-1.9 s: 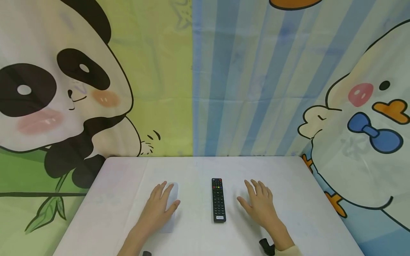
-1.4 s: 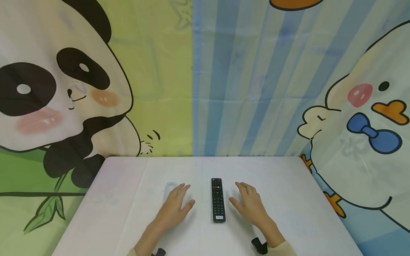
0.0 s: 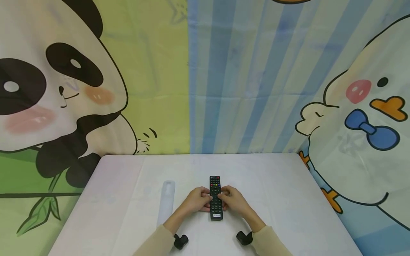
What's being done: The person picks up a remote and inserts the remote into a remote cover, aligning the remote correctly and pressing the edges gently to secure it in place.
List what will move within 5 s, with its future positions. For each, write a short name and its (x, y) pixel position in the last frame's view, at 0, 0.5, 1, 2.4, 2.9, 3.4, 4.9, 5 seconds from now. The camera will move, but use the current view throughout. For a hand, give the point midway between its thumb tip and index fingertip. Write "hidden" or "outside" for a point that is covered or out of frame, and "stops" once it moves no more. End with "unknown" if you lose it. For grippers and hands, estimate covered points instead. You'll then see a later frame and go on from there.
black remote control: (216, 198) (215, 196) (209, 200) (206, 191) (205, 194) stops
left hand: (210, 196) (209, 196) (202, 199) (199, 197) (201, 196) (204, 198) (202, 201) (202, 201)
right hand: (217, 194) (215, 194) (210, 197) (208, 194) (208, 195) (209, 193) (209, 185) (208, 185)

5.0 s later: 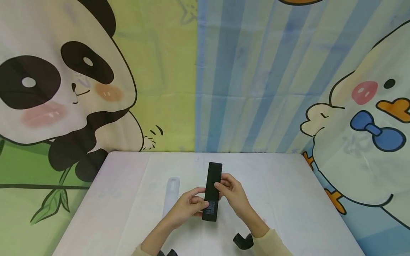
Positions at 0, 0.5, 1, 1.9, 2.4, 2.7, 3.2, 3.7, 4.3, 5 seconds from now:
black remote control: (212, 191) (210, 182) (195, 167) (183, 167) (178, 170) (178, 170) (183, 169) (201, 170) (211, 177) (200, 166)
translucent silicone remote cover: (170, 201) (170, 201) (170, 201) (170, 201) (169, 201) (169, 201) (171, 205) (191, 208) (208, 215) (208, 207)
left hand: (207, 198) (188, 193) (162, 186) (165, 188) (165, 187) (166, 185) (172, 183) (191, 188) (206, 196) (200, 186)
right hand: (214, 182) (213, 173) (198, 160) (184, 160) (179, 163) (178, 163) (184, 161) (202, 161) (213, 166) (211, 194)

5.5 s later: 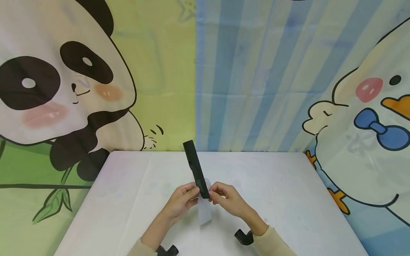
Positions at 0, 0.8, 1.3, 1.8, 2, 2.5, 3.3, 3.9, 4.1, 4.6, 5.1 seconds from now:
black remote control: (196, 170) (197, 169) (200, 166) (206, 171) (212, 176) (211, 181) (211, 183) (212, 181) (211, 181) (209, 179) (198, 174)
translucent silicone remote cover: (204, 206) (198, 204) (203, 209) (202, 214) (203, 218) (202, 221) (205, 222) (208, 222) (206, 221) (205, 218) (201, 208)
left hand: (201, 189) (198, 189) (198, 187) (200, 191) (203, 195) (203, 195) (206, 197) (207, 195) (206, 193) (205, 190) (193, 176)
right hand: (208, 197) (205, 197) (209, 195) (210, 185) (209, 178) (206, 184) (211, 175) (212, 159) (211, 158) (212, 159) (209, 196)

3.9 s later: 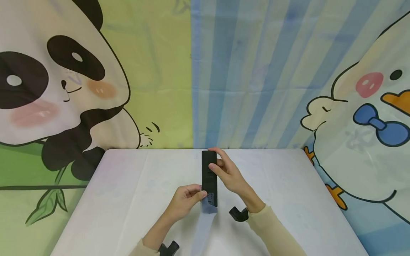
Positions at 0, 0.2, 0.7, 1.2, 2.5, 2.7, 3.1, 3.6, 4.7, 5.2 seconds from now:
black remote control: (209, 181) (208, 180) (206, 179) (195, 173) (206, 180) (209, 178) (211, 180) (211, 179) (203, 179) (202, 180)
translucent silicone remote cover: (205, 222) (203, 221) (202, 217) (198, 208) (202, 218) (205, 217) (206, 217) (201, 208) (209, 217) (209, 216)
left hand: (204, 194) (203, 192) (202, 189) (190, 175) (201, 180) (200, 183) (200, 194) (199, 189) (198, 174) (197, 177)
right hand: (209, 158) (208, 157) (209, 158) (206, 196) (203, 176) (206, 173) (208, 173) (208, 176) (212, 191) (210, 186)

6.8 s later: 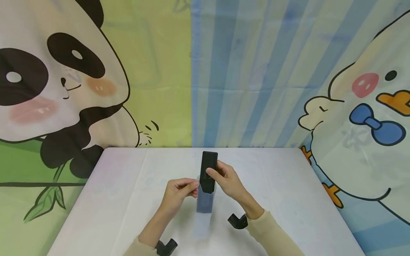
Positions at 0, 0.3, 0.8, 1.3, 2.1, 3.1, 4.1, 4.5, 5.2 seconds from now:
black remote control: (207, 183) (207, 183) (206, 184) (205, 187) (196, 192) (202, 187) (209, 192) (210, 195) (208, 197)
translucent silicone remote cover: (204, 209) (205, 208) (203, 206) (203, 206) (197, 218) (206, 211) (212, 214) (211, 218) (208, 213)
left hand: (197, 186) (197, 185) (196, 182) (197, 176) (193, 173) (196, 168) (198, 197) (198, 195) (200, 185)
right hand: (205, 170) (204, 171) (203, 172) (203, 175) (206, 195) (209, 181) (207, 166) stops

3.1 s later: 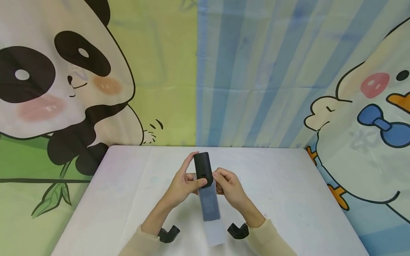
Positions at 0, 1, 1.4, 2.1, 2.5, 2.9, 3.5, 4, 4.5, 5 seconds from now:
black remote control: (207, 187) (214, 191) (214, 195) (212, 196) (207, 195) (204, 190) (204, 193) (205, 191) (212, 195) (211, 198)
translucent silicone remote cover: (211, 210) (216, 214) (216, 218) (212, 213) (208, 213) (205, 208) (206, 210) (207, 207) (212, 211) (211, 212)
left hand: (200, 168) (202, 197) (202, 195) (204, 184) (203, 172) (200, 170) (202, 172) (201, 169) (200, 184) (199, 185)
right hand: (213, 181) (211, 165) (211, 166) (212, 168) (211, 172) (212, 191) (212, 184) (211, 177) (210, 168) (208, 170)

